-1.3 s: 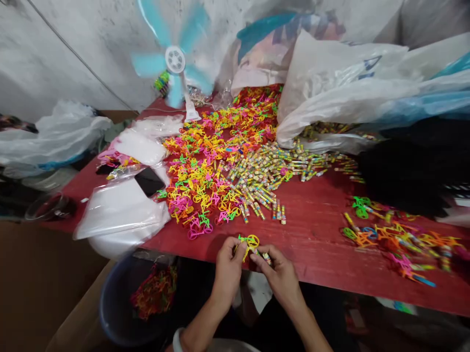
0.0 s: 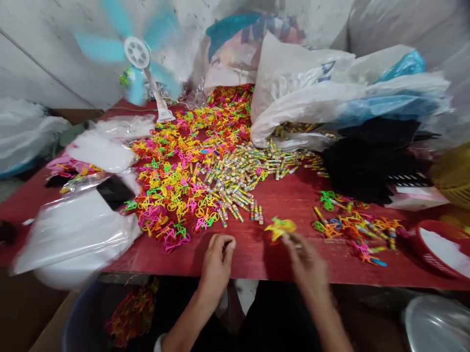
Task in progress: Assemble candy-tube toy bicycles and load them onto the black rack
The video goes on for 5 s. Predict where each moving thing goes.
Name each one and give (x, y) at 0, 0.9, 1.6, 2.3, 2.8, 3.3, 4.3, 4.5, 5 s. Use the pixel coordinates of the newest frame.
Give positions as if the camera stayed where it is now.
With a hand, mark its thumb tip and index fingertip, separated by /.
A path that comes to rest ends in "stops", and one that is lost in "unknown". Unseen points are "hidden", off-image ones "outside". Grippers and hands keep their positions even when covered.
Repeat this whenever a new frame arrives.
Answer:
yellow toy bicycle with green handlebar: (280, 229) (310, 195) stops
green toy bicycle with magenta wheel: (177, 235) (177, 235) (177, 235) (177, 235) (189, 246) (194, 249) (196, 254) stops
pink toy bicycle with red wheels: hidden (172, 248) (185, 255) (171, 239) stops
candy tube: (297, 245) hidden (216, 241) (208, 233) (218, 233) (215, 262) (216, 248) stops
left hand: (231, 242)/(234, 243) (176, 246)/(174, 241) (186, 248)/(186, 255) (184, 252)/(189, 254) (202, 247)/(203, 247) (195, 239)/(208, 252) (205, 245)/(206, 250) stops
right hand: (285, 239)/(283, 234) (257, 215)/(255, 207) (215, 249)/(214, 243) (201, 234)/(203, 232) (208, 239)/(213, 244) (217, 259)/(206, 248) (217, 253)/(213, 246) stops

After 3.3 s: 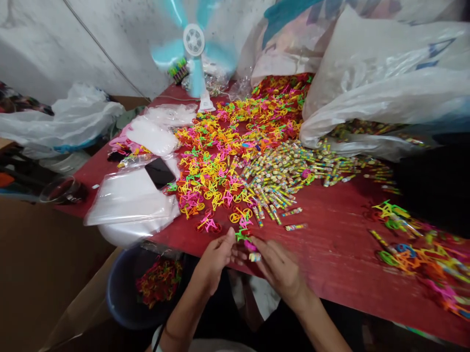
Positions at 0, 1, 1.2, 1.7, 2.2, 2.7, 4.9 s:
pink toy bicycle with red wheels: (209, 224) (209, 224) (209, 224) (209, 224) (209, 224) (209, 224) (207, 256)
candy tube: (255, 257) (254, 244) (255, 245) (252, 244) (242, 254) hidden hidden
left hand: (238, 230)/(245, 245) (247, 238)/(245, 243) (247, 239)/(244, 246) (244, 236)/(242, 245) (235, 242)/(233, 250) (151, 264)/(147, 265) unknown
right hand: (257, 255)/(247, 242) (255, 249)/(249, 240) (253, 250)/(246, 240) (254, 249)/(247, 239) (242, 262)/(233, 253) (217, 233)/(220, 224) (211, 250)/(220, 245)

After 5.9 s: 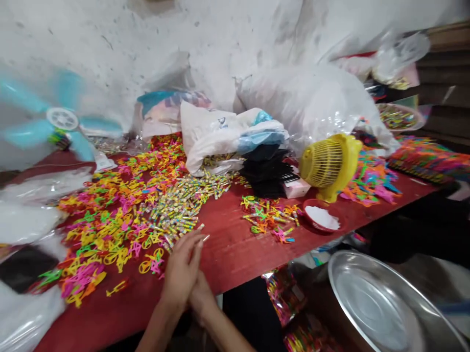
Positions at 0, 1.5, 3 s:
pink toy bicycle with red wheels: hidden (172, 277) (241, 219)
pink toy bicycle with yellow wheel: (153, 263) (153, 263) (140, 274)
left hand: (205, 239)/(207, 234) (168, 274)/(169, 284) (136, 268)/(133, 263)

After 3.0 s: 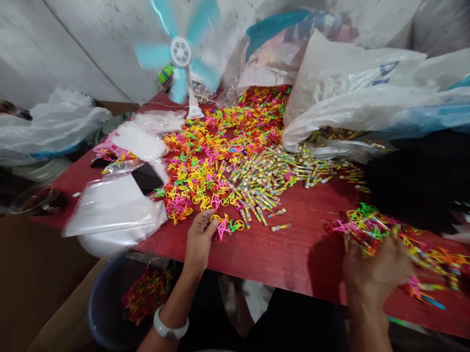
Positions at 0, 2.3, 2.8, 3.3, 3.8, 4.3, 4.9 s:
pink toy bicycle with yellow wheel: (221, 226) hidden hidden (252, 241) (253, 247) (253, 248) (259, 251)
candy tube: hidden hidden hidden (318, 241) (261, 252) (258, 252) (260, 259)

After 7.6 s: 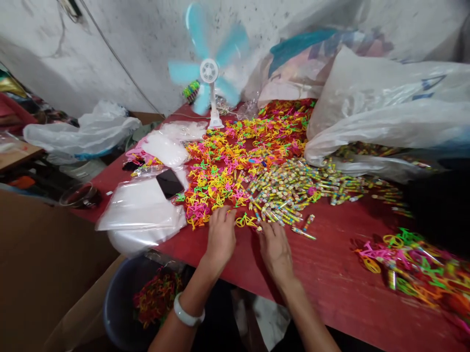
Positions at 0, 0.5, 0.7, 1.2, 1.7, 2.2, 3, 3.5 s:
yellow toy bicycle with magenta wheel: (244, 220) (252, 237) (249, 241) (259, 248) (254, 256) (258, 258) (260, 265) (264, 253)
candy tube: hidden (271, 247) (270, 245) (279, 252) (268, 260) (266, 260) (265, 272) (267, 261)
candy tube: hidden (284, 252) (278, 249) (287, 261) (276, 268) (281, 268) (283, 280) (287, 270)
left hand: (231, 220)/(239, 210) (249, 233)/(249, 232) (246, 241)/(246, 238) (246, 236)/(244, 237) (257, 252)/(254, 256) (261, 254)/(257, 258) (265, 260)/(258, 266) (266, 252)/(262, 260)
right hand: (261, 230)/(255, 223) (276, 250)/(273, 248) (274, 251)/(270, 249) (273, 253)/(271, 249) (264, 266)/(264, 258) (264, 265)/(265, 262) (262, 275)/(263, 275) (267, 265)/(270, 266)

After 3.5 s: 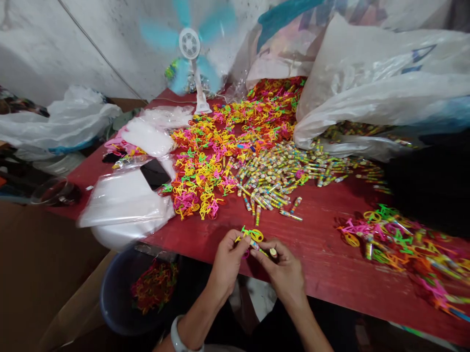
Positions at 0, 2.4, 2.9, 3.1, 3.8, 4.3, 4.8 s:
pink toy bicycle with yellow handlebar: hidden (241, 249) (244, 243) (245, 242) (258, 244) (331, 201) (331, 201)
candy tube: (273, 252) (252, 246) (252, 247) (255, 245) (261, 255) (326, 210) (326, 210)
left hand: (253, 237)/(250, 245) (248, 247)/(244, 246) (247, 238)/(244, 245) (247, 237)/(244, 244) (254, 242)/(254, 248) (207, 243)/(213, 236) (199, 216)/(198, 204)
right hand: (255, 249)/(258, 250) (241, 249)/(244, 244) (252, 252)/(247, 248) (253, 249)/(247, 246) (260, 261)/(252, 255) (269, 222)/(262, 211) (253, 211)/(252, 209)

